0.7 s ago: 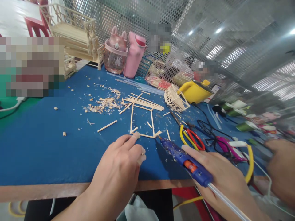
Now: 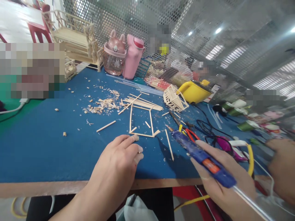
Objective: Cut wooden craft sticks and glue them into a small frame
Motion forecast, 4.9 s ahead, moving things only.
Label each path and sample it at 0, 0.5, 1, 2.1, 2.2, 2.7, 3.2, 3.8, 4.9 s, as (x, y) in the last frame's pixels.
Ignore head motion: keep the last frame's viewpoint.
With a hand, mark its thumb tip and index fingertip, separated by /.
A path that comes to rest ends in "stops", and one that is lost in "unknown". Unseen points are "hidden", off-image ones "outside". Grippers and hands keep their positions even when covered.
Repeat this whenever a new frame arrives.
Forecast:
blue hot glue gun: (203, 159) (194, 119) (190, 101) stops
left hand: (140, 150)/(143, 153) (142, 153)/(146, 152) (163, 142)/(164, 131) (146, 142)/(149, 120) (145, 142)/(149, 120) (145, 143)/(150, 121) (146, 142)/(149, 121) (141, 134)/(148, 127) (151, 132)/(151, 130)

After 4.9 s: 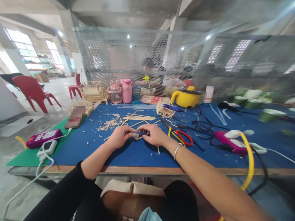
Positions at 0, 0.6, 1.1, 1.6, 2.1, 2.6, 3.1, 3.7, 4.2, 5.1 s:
blue hot glue gun: (173, 108) (173, 108) (173, 108) (173, 108) (173, 108) (173, 108) (169, 107) (165, 126) (149, 142) (146, 141)
small wooden stick frame: (138, 130) (140, 128) (140, 129) (140, 130) (142, 130) stops
left hand: (136, 134)/(138, 134) (138, 136)/(138, 138) (136, 137)/(138, 137) (124, 135)/(132, 133) (124, 130)/(130, 126) (125, 113)/(126, 117) (128, 120)/(128, 125) (127, 124)/(130, 123) (130, 129)/(133, 128) (130, 130)/(133, 130)
right hand: (144, 136)/(137, 133) (140, 135)/(137, 137) (141, 136)/(136, 135) (145, 135)/(144, 136) (141, 137)/(142, 137) (175, 104)/(172, 102) (169, 112)/(168, 108) (164, 130)/(160, 119) (153, 148)/(148, 136) (151, 147)/(146, 136)

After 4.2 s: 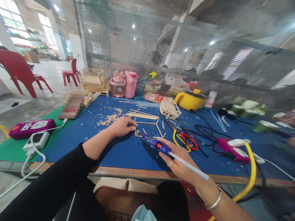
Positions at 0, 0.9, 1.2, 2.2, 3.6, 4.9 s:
blue hot glue gun: (158, 145) (154, 143) (154, 145) (153, 143) (169, 103) (172, 105)
left hand: (134, 128)/(137, 127) (135, 129)/(137, 128) (134, 129)/(137, 128) (134, 129)/(137, 128) (130, 121)/(131, 121) (136, 128)/(138, 131)
right hand: (161, 152)/(156, 138) (159, 150)/(154, 138) (159, 151)/(153, 139) (159, 150)/(153, 138) (165, 106)/(169, 102) (163, 149)/(166, 151)

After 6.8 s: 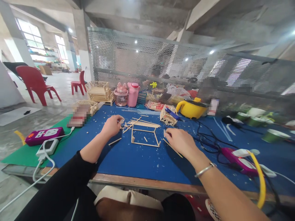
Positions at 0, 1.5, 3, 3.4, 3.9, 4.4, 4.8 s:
small wooden stick frame: (145, 137) (153, 138) (151, 139) (151, 139) (150, 137) (146, 136) (145, 136)
left hand: (121, 122)/(123, 120) (151, 144)/(150, 129) (153, 145)/(152, 134) (152, 146)/(152, 134) (150, 146)/(150, 130) (147, 149)/(151, 129) (148, 147)/(151, 128)
right hand: (165, 134)/(165, 138) (157, 141)/(156, 140) (154, 147)/(151, 145) (154, 147)/(151, 145) (153, 145)/(149, 143) stops

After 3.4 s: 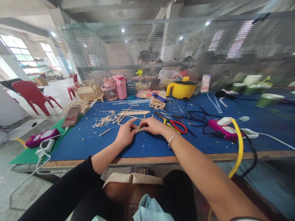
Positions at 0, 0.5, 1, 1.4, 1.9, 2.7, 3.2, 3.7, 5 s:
small wooden stick frame: (137, 124) (136, 123) (132, 123) stops
left hand: (138, 130)/(137, 119) (136, 131)/(135, 116) (134, 133)/(137, 115) (136, 132)/(136, 115) (136, 131)/(137, 113) (134, 127)/(136, 117) (133, 125)/(135, 118) (132, 121)/(133, 119) (131, 126)/(133, 128)
right hand: (141, 131)/(139, 130) (138, 129)/(135, 128) (137, 128)/(135, 129) (137, 128)/(135, 129) (140, 130)/(140, 129) (162, 120)/(163, 122) (166, 121)/(167, 123) (149, 115)/(151, 114) (160, 111)/(160, 113)

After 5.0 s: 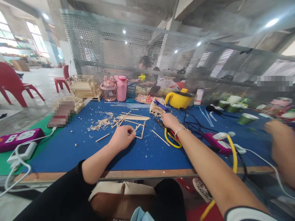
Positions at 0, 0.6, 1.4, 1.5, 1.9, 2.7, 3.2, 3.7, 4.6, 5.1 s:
left hand: (133, 133)/(135, 135) (135, 127)/(136, 127) (139, 133)/(139, 132) (140, 134)/(139, 132) (140, 136)/(141, 136) (141, 138)/(141, 136) (139, 138)/(140, 135) stops
right hand: (161, 119)/(161, 120) (144, 124)/(143, 126) (148, 138)/(143, 134) (145, 138)/(143, 136) (142, 138)/(140, 136) (143, 139)/(140, 136) (141, 139)/(139, 137) (141, 139)/(139, 137) (172, 138)/(172, 133) (188, 141)/(188, 140)

